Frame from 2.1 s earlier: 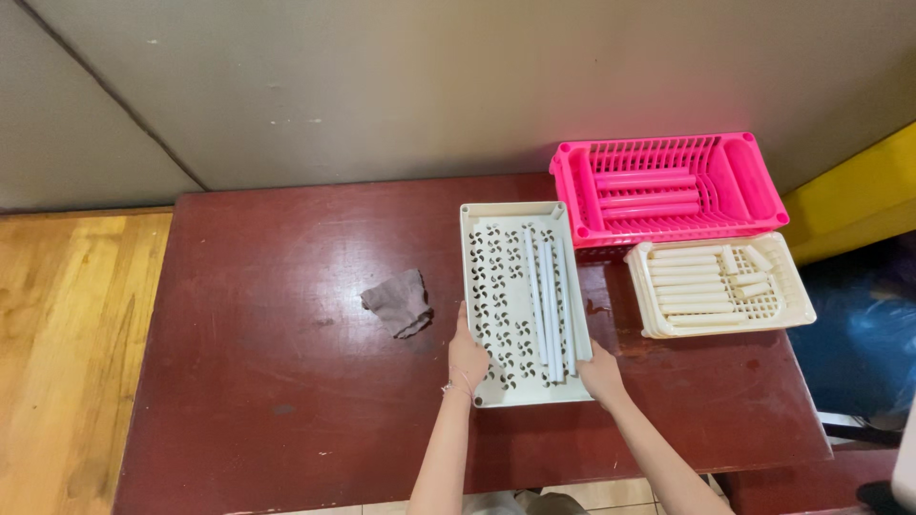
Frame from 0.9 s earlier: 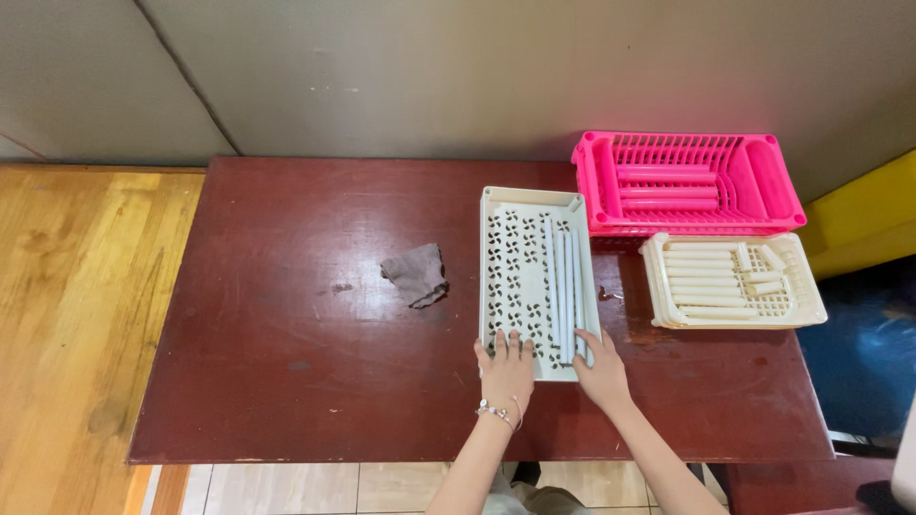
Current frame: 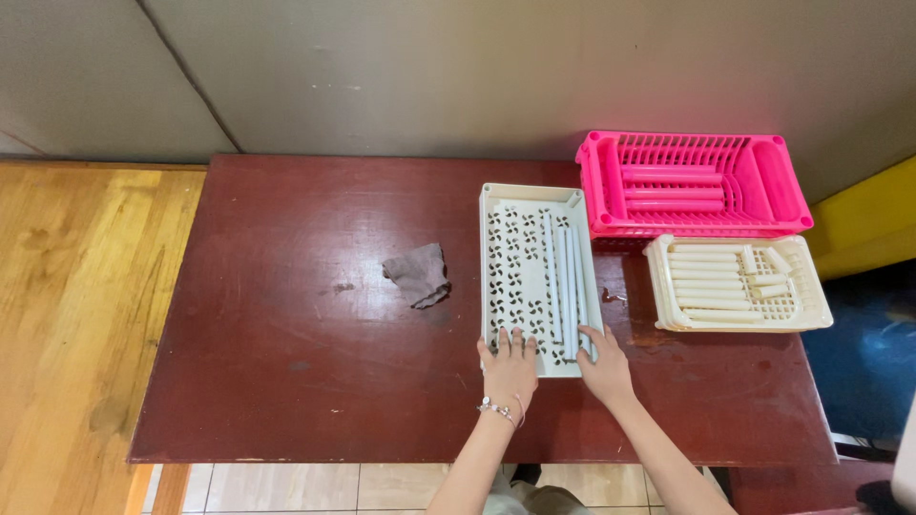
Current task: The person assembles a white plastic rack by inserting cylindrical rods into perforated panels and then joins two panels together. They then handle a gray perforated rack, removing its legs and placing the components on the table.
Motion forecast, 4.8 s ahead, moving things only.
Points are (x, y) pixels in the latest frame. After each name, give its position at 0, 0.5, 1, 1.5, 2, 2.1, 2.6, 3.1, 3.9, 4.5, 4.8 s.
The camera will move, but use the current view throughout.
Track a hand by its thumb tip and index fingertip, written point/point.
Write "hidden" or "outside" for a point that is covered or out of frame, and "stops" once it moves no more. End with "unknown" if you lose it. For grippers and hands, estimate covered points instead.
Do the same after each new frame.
white perforated tray with rods: (538, 280) (542, 281) (540, 281) (555, 276) (545, 264) (544, 256) (548, 237) (552, 231) (537, 233) (544, 238) (546, 237)
left hand: (528, 371)/(529, 337) (529, 370)/(531, 337) (531, 375)/(530, 339) (528, 378)/(525, 314) (502, 361)/(500, 314) (503, 350)/(500, 307) (507, 331)/(492, 275) (507, 322)/(488, 273) (494, 321)/(475, 279) (497, 332)/(478, 284) (497, 330)/(479, 284)
right hand: (582, 351)/(582, 326) (585, 352)/(584, 329) (585, 349)/(584, 327) (587, 372)/(596, 326) (591, 359)/(591, 329) (589, 349)/(590, 321) (596, 334)/(591, 325) (597, 329)/(596, 320) (586, 330)/(587, 319) stops

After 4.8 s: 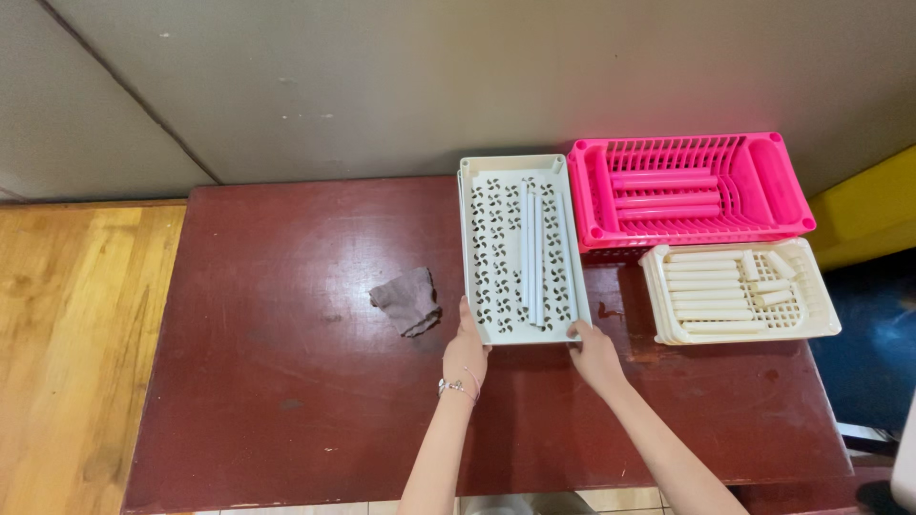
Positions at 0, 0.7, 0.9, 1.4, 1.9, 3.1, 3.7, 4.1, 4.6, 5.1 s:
left hand: (478, 344)/(458, 297) (528, 358)/(489, 292) (573, 362)/(544, 295) (664, 420)/(681, 364) outside/(801, 488) outside outside outside outside outside
right hand: (572, 346)/(573, 333) (579, 363)/(587, 315) (592, 379)/(604, 332) (661, 421)/(695, 390) outside/(798, 510) outside outside outside outside outside

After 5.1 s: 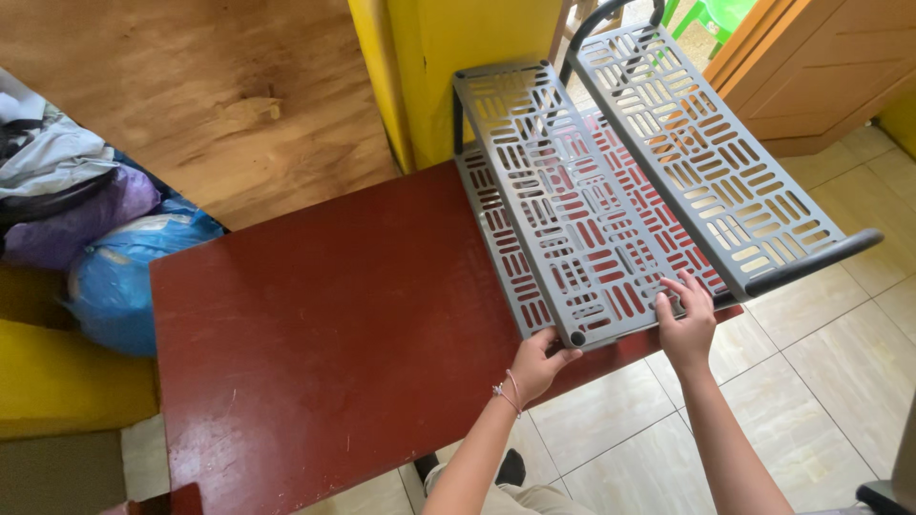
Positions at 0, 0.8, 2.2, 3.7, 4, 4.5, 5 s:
gray perforated shelf panel: (555, 197) (499, 220) (396, 281) (402, 278) (398, 281) (401, 293) (397, 292)
gray perforated panel with black legs: (535, 236) (487, 266) (393, 314) (385, 333) (379, 332) (375, 338) (367, 320)
black tube leg: hidden hidden (263, 358) (255, 316) (251, 320) (252, 325) hidden
black tube leg: hidden (521, 379) (306, 433) hidden (263, 410) (258, 413) (254, 416)
left hand: (579, 352)/(576, 336) (445, 337)/(457, 332) (295, 369)/(237, 342) (289, 393)/(300, 382) (303, 415)/(288, 396) (219, 338)/(214, 313) (242, 303)/(241, 284)
right hand: (660, 296)/(664, 279) (552, 346)/(558, 326) (422, 364)/(399, 338) (378, 364)/(364, 343) (379, 366)/(365, 343) (388, 378)/(374, 359) (381, 379)/(367, 358)

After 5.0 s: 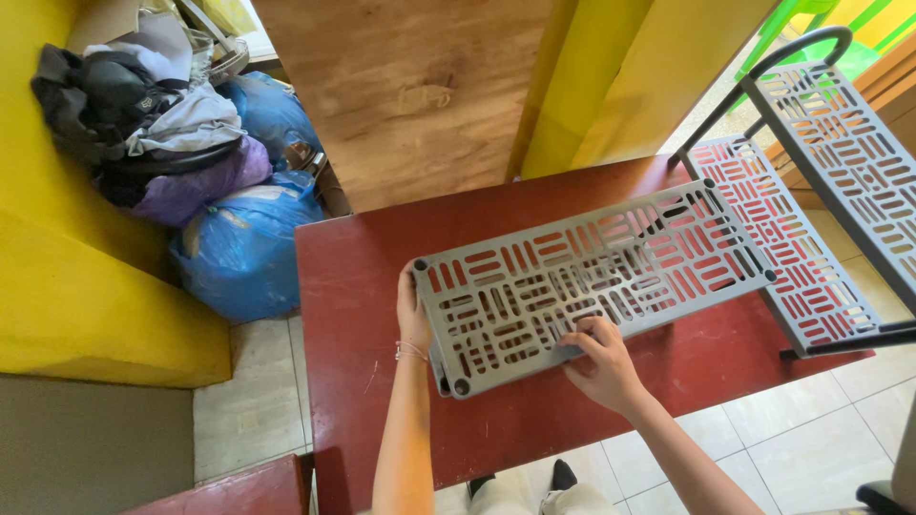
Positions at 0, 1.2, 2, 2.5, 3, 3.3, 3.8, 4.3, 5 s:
gray perforated shelf panel: (590, 283) (602, 272) (591, 262) (591, 264) (576, 259) (572, 258) (538, 265) stops
gray perforated panel with black legs: (551, 308) (554, 316) (553, 316) (573, 313) (570, 305) (574, 301) (546, 299) (549, 304) (540, 303)
black tube leg: hidden (387, 336) (534, 371) (666, 317) (784, 307) (768, 302) (700, 340) (678, 352) (695, 347)
black tube leg: (445, 386) (448, 384) (448, 370) (448, 361) (438, 357) (438, 353) (397, 336) stops
left hand: (424, 279)/(424, 261) (383, 317)/(367, 313) (549, 366)/(533, 346) (662, 333)/(636, 289) (614, 317)/(629, 293) (603, 313)/(620, 294) (563, 328)/(581, 313) (600, 332)/(586, 315) (601, 334)/(582, 321)
right hand: (569, 366)/(564, 343) (562, 355)/(555, 335) (559, 368)/(563, 333) (651, 342)/(653, 323) (747, 295)/(751, 284) (740, 293)/(733, 286) (680, 331)/(683, 308) (654, 332)/(656, 328) (685, 232)/(678, 222)

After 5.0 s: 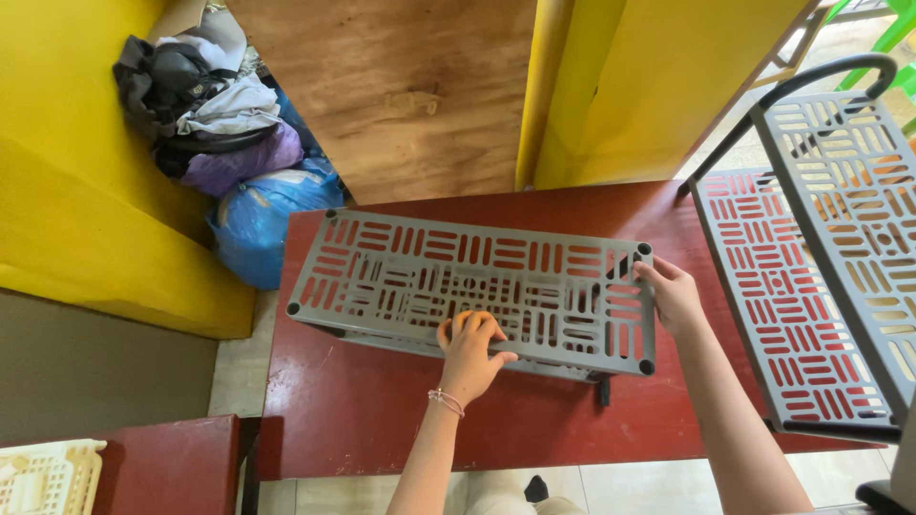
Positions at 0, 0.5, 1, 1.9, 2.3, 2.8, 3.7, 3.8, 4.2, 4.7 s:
gray perforated shelf panel: (479, 283) (481, 286) (479, 285) (482, 286) (488, 286) (492, 289) (506, 308) (502, 307) (496, 293) (486, 272)
gray perforated panel with black legs: (472, 318) (470, 320) (469, 318) (474, 319) (474, 319) (473, 322) (485, 340) (480, 339) (490, 342) (490, 342)
black tube leg: (325, 328) (323, 327) (323, 333) (326, 346) (317, 336) (321, 336) (329, 370) (330, 374) (334, 389) (334, 389)
left hand: (515, 359)/(499, 343) (517, 361)/(501, 342) (521, 356)/(503, 340) (412, 337)/(399, 315) (326, 336)/(287, 336) (315, 316)/(304, 303) (321, 369)/(332, 370) (312, 368)/(324, 365) (295, 351)/(311, 356) (293, 313)/(310, 320)
right hand: (640, 267)/(640, 255) (642, 265)/(650, 253) (639, 285)/(636, 269) (649, 329)/(650, 294) (658, 324)/(658, 311) (663, 327)/(673, 311) (690, 322)/(683, 323) (689, 319)/(683, 321) (707, 305)/(694, 295) (686, 269)/(673, 268)

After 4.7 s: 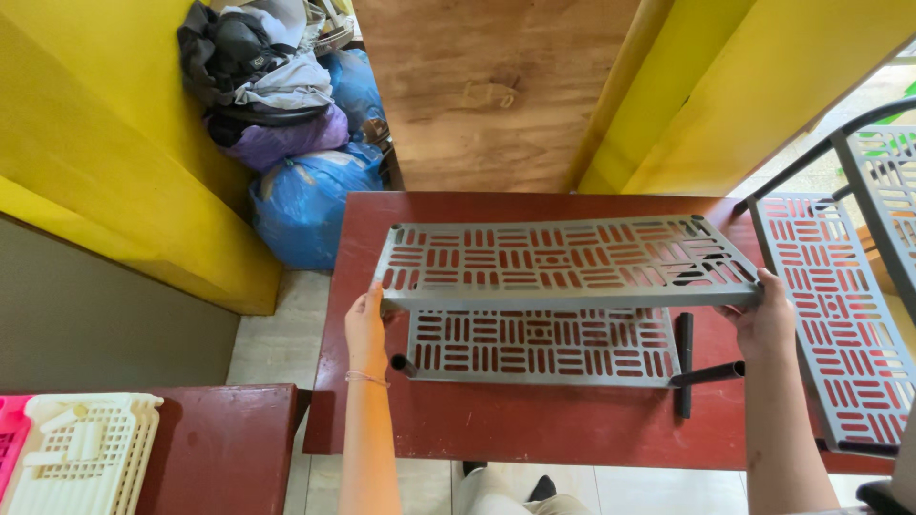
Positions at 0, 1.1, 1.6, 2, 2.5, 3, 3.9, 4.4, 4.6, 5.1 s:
gray perforated shelf panel: (558, 262) (541, 269) (487, 228) (483, 235) (492, 237) (499, 229) stops
black tube leg: (404, 366) (404, 366) (404, 366) (404, 366) (404, 366) (404, 366) (404, 366) (404, 366) (411, 349) (473, 322)
left hand: (375, 284)/(388, 293) (410, 290)/(391, 264) (374, 262)/(374, 259) (388, 282)/(369, 251) (390, 285)/(382, 271) (397, 277)/(385, 270) (397, 315)/(394, 299) (417, 376)/(428, 352) (424, 366)/(421, 354) (495, 344)/(482, 345)
right hand: (764, 273)/(748, 271) (697, 255)/(706, 239) (682, 257)/(697, 241) (624, 287)/(633, 271) (576, 347)/(584, 316) (572, 397)/(580, 335) (571, 394)/(579, 340) (562, 383)/(558, 338) (561, 382)/(557, 339) (544, 384)/(552, 338)

